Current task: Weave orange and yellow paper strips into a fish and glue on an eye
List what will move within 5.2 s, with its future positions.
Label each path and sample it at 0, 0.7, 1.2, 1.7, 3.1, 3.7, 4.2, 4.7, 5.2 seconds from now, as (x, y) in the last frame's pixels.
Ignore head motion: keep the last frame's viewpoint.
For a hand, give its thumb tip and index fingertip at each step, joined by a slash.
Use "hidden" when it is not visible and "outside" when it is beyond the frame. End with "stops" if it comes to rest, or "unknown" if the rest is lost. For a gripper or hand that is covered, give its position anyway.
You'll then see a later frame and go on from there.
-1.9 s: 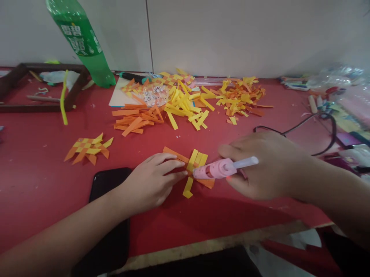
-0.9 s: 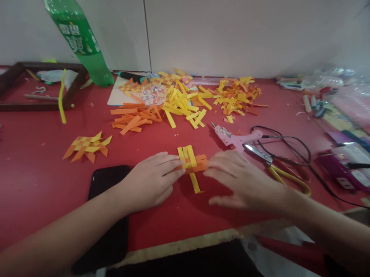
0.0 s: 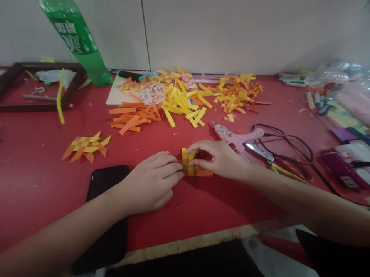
woven orange and yellow paper strips: (190, 165) (190, 164) (190, 164) (190, 164) (191, 162) (193, 166) (192, 190) (189, 186) (185, 164)
left hand: (173, 184)/(184, 175) (175, 195)/(192, 175) (174, 196)/(191, 177) (184, 209)/(191, 178) (187, 195)/(186, 167) (189, 202)/(186, 179) (186, 189)/(183, 180) (197, 182)/(194, 154) (185, 157)/(178, 150)
right hand: (190, 160)/(187, 154) (191, 160)/(183, 149) (191, 160)/(183, 147) (191, 158)/(183, 145) (201, 172)/(194, 172) (200, 161)/(189, 156) (192, 189)/(199, 177) (189, 180)/(193, 167) (191, 166)/(197, 164)

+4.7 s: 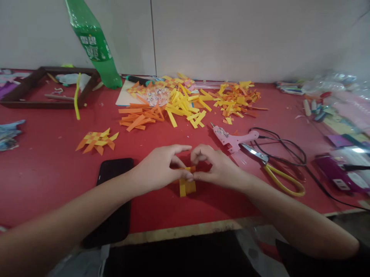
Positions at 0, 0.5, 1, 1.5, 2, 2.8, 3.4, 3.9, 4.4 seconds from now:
woven orange and yellow paper strips: (187, 179) (185, 160) (185, 160) (187, 167) (187, 171) (187, 171) (192, 151) (188, 151) (185, 152)
left hand: (195, 174)/(193, 151) (184, 153)/(179, 148) (183, 156)/(183, 150) (183, 160)/(186, 149) (185, 165)/(187, 149) (190, 167)/(188, 159) (191, 156)/(185, 150) (190, 155)/(189, 155) (190, 151)/(187, 156)
right hand: (187, 174)/(192, 163) (190, 161)/(195, 160) (190, 163)/(194, 165) (201, 164)/(191, 165) (192, 161)/(187, 156) (195, 159)/(189, 155) (198, 148)/(208, 139) (200, 151)/(199, 152) (197, 165)/(197, 169)

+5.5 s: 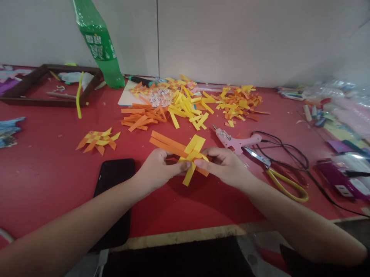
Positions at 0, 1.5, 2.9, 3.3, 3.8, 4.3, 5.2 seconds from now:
woven orange and yellow paper strips: (191, 156) (194, 158) (190, 169) (192, 165) stops
left hand: (198, 168)/(193, 157) (193, 162)/(182, 152) (183, 166)/(185, 148) (180, 171)/(182, 168) (186, 184)/(186, 171) (193, 195)/(186, 170) (189, 191)/(185, 171)
right hand: (193, 162)/(199, 164) (200, 154)/(202, 146) (205, 150)/(203, 141) (198, 154)/(199, 138) (193, 161)/(192, 136) (195, 161)/(195, 153) (249, 143)/(236, 136)

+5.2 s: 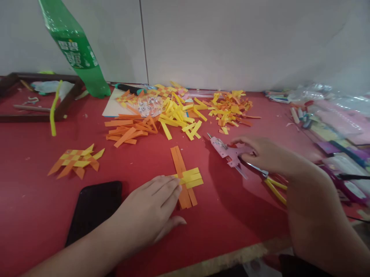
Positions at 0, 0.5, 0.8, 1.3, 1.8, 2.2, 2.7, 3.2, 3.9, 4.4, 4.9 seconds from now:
pink hot glue gun: (231, 153) (237, 151) (215, 170) (209, 169) (209, 169) (211, 171) (213, 170) (215, 170) (216, 173) (212, 178) (231, 153)
left hand: (185, 216)/(180, 188) (187, 224)/(180, 187) (190, 223)/(179, 190) (188, 223)/(178, 193) (187, 223)/(178, 192) (188, 223)/(180, 190) (188, 222)/(180, 189) (188, 222)/(179, 192) (187, 223)/(181, 191) (183, 225)/(181, 189) (183, 225)/(181, 191)
right hand: (244, 151)/(230, 144) (234, 154)/(223, 154) (224, 175)/(226, 179) (218, 175)/(223, 177) (218, 175)/(216, 180) (221, 175)/(226, 179) (223, 174)/(231, 178) (226, 175)/(221, 183) (228, 177)/(231, 182) (222, 179)/(234, 181) (246, 154)/(235, 148)

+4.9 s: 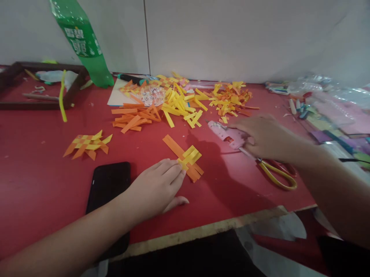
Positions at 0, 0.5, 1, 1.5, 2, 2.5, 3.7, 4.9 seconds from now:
woven orange and yellow paper strips: (186, 161) (190, 164) (190, 165) (190, 166) (189, 166) (188, 166) (190, 165) (193, 165)
left hand: (185, 199)/(184, 172) (187, 199)/(185, 176) (187, 199)/(185, 175) (186, 202)/(183, 177) (186, 195)/(183, 175) (186, 196)/(183, 176) (188, 192)/(187, 166) (187, 192)/(190, 169)
right hand: (244, 139)/(234, 134) (216, 126)/(208, 124) (181, 151)/(174, 148) (194, 161)/(189, 164) (195, 171)/(189, 170) (195, 171)/(189, 171) (201, 176)/(193, 176) (203, 192)/(194, 185)

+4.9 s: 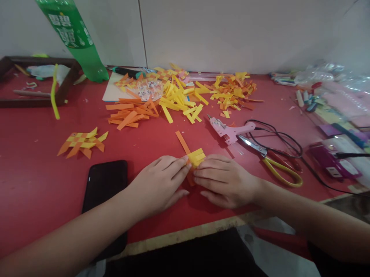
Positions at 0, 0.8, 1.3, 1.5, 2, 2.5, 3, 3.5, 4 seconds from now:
pink hot glue gun: (231, 132) (231, 132) (231, 132) (231, 132) (231, 132) (231, 132) (229, 133) (232, 145) (224, 146)
left hand: (187, 190)/(190, 166) (187, 192)/(187, 170) (186, 191)/(186, 171) (186, 189)/(185, 174) (189, 189)/(184, 176) (193, 217)/(193, 174) (190, 203)/(185, 175) (190, 203)/(183, 173) (189, 199)/(185, 174)
right hand: (202, 190)/(194, 183) (201, 175)/(192, 171) (201, 174)/(190, 170) (199, 172)/(192, 174) (200, 170)/(192, 174) (229, 138)/(217, 129) (241, 132)/(232, 117) (237, 152)/(232, 154) (234, 149)/(240, 151)

